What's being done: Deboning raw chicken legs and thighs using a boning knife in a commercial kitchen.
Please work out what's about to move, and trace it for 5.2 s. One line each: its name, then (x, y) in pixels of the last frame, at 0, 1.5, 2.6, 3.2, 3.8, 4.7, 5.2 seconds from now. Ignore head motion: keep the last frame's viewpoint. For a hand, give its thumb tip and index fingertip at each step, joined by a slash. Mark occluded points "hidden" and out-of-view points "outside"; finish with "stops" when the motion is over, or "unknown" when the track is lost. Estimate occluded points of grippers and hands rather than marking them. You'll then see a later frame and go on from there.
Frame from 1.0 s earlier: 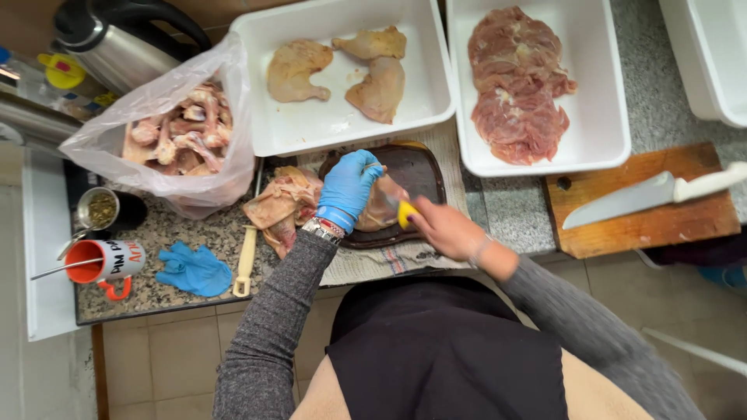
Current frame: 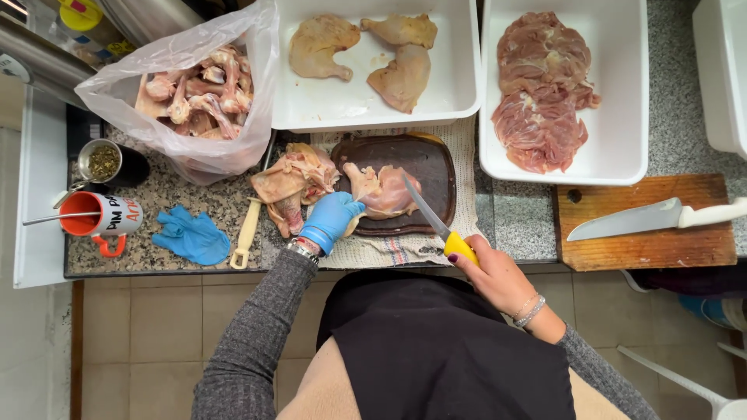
yellow-handled boning knife: (444, 231) (470, 244) (476, 217) (447, 202) (445, 193) (450, 232) (440, 258)
skinned raw chicken leg quarter: (383, 191) (408, 181) (419, 179) (412, 184) (415, 185) (421, 187) (428, 189)
piece of chicken skin: (351, 222) (297, 221) stops
left hand: (364, 206)/(352, 213) (336, 224)/(317, 198) (414, 194)/(407, 191) (398, 188)/(398, 191) (400, 193)/(399, 193) (414, 196)/(410, 192) (428, 181)/(427, 179)
right hand: (454, 257)/(464, 249) (490, 269)/(498, 247) (488, 246)/(500, 232) (463, 223)/(473, 216) (459, 205)/(481, 205) (458, 232)/(467, 235) (463, 267)/(460, 279)

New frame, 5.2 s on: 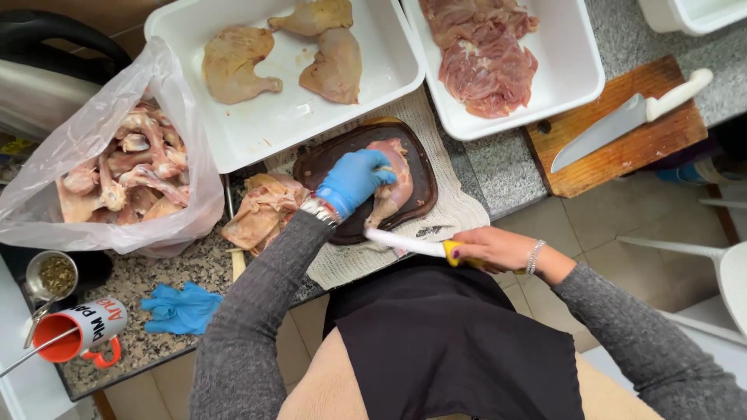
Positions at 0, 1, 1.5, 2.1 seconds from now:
yellow-handled boning knife: (427, 247) (333, 239) (355, 223) (431, 195)
skinned raw chicken leg quarter: (391, 181) (364, 201) stops
left hand: (388, 174)/(387, 172) (317, 240)/(308, 235) (280, 251)/(272, 241) (333, 262)/(334, 261)
right hand: (452, 249)/(453, 260) (339, 208)/(340, 251) (368, 212)/(363, 241) (449, 196)/(437, 213)

